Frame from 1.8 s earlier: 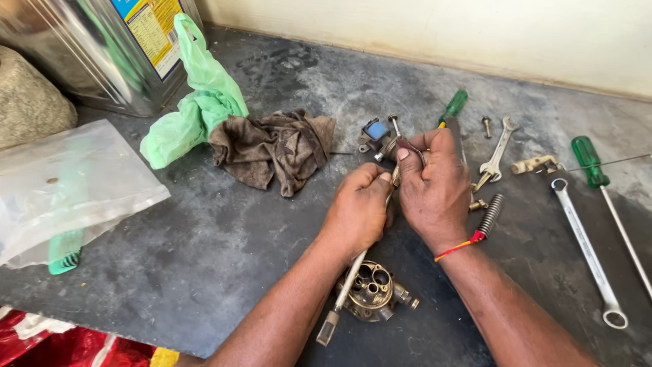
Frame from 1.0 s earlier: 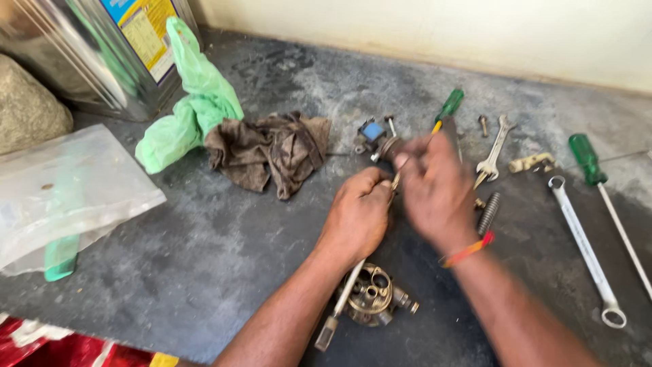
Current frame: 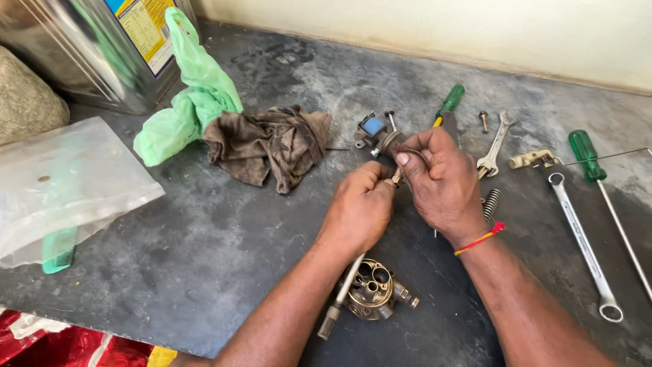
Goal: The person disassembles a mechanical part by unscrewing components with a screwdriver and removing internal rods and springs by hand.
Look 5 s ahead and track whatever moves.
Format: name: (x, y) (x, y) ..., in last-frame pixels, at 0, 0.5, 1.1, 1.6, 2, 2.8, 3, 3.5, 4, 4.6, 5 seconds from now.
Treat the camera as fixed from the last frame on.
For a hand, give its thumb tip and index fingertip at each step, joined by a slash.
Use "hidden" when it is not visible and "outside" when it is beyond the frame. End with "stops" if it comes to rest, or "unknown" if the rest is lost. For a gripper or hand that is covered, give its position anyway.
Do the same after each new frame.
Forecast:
metal rod with brass tip: (363, 251) (362, 254) (354, 253) (350, 259) (352, 236) (358, 240) (358, 244) (363, 248) (366, 256) (364, 253) (362, 249)
small piece of brown sandpaper: (411, 153) (411, 156) (401, 170) (395, 175) (434, 132) (412, 148) (410, 150) (398, 149) (404, 158) (411, 138) (449, 131)
left hand: (388, 183)/(387, 181) (389, 191)/(390, 193) (390, 174)/(397, 181) (387, 177)/(395, 187) (381, 168)/(395, 176) (382, 165)/(393, 182) (384, 166)/(392, 186) (386, 169)/(388, 192) (389, 168)/(395, 187) (389, 176)/(387, 197) (393, 174)/(410, 191)
right hand: (402, 163)/(410, 157) (403, 161)/(411, 153) (395, 151)/(404, 141) (390, 158)/(400, 149) (431, 140)/(436, 139) (412, 155)/(418, 152) (407, 156)/(411, 153) (395, 146)/(407, 144) (399, 149)/(412, 144) (402, 141)/(417, 137) (444, 139)/(453, 136)

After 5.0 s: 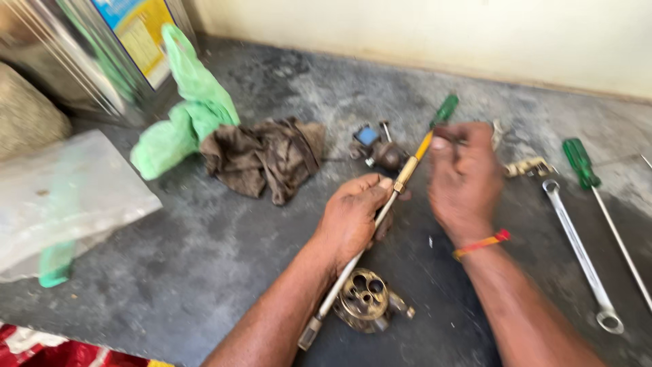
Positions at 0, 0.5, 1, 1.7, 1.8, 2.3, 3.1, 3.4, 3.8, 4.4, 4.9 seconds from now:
metal rod with brass tip: (360, 252) (363, 246) (365, 248) (347, 229) (347, 229) (349, 236) (354, 241) (353, 237) (355, 244) (357, 237) (348, 242)
small piece of brown sandpaper: (444, 134) (425, 147) (420, 150) (438, 146) (439, 144) (403, 164) (411, 160) (403, 171) (398, 163) (418, 157) (397, 169)
left hand: (389, 177)/(407, 194) (390, 174)/(411, 192) (391, 179)/(411, 196) (385, 159)/(393, 187) (384, 162)/(389, 189) (380, 165)/(386, 192) (385, 169)/(401, 190) (375, 161)/(393, 188) (381, 165)/(397, 191) (378, 168)/(396, 188) (379, 170)/(389, 193)
right hand: (440, 141)/(449, 138) (422, 153)/(432, 152) (416, 156)/(423, 148) (431, 153)/(437, 139) (434, 151)/(441, 139) (402, 170)/(405, 161) (412, 156)/(419, 151) (408, 173)/(401, 162) (404, 161)/(411, 156) (418, 160)/(425, 155) (397, 164)/(403, 158)

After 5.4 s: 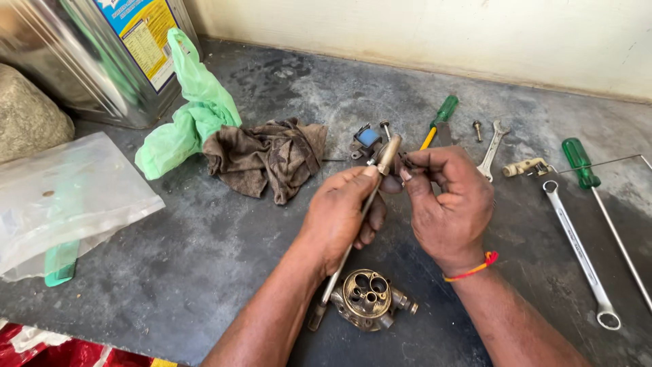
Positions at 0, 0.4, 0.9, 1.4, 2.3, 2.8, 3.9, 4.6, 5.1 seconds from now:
metal rod with brass tip: (352, 240) (347, 247) (345, 245) (347, 232) (344, 242) (335, 247) (332, 252) (337, 248) (339, 249)
small piece of brown sandpaper: (405, 165) (393, 171) (407, 164) (399, 177) (413, 160) (398, 169) (379, 190) (516, 151) hidden
flat steel blade with dark handle: (444, 137) (444, 137) (444, 137) (444, 137) (444, 137) (444, 137) (444, 137) (444, 137) (465, 156)
left hand: (372, 166)/(394, 190) (371, 168)/(388, 193) (377, 175)/(384, 188) (360, 162)/(378, 185) (372, 183)/(389, 195) (375, 195)/(383, 211) (381, 190)/(376, 211) (382, 195)/(379, 213) (390, 199)/(379, 221)
right hand: (409, 164)/(414, 156) (400, 169)/(403, 162) (406, 168)/(413, 158) (395, 177)/(393, 168) (414, 162)/(414, 154) (398, 174)/(401, 168) (382, 174)/(386, 166) (504, 149)/(518, 139) (457, 166)/(477, 169)

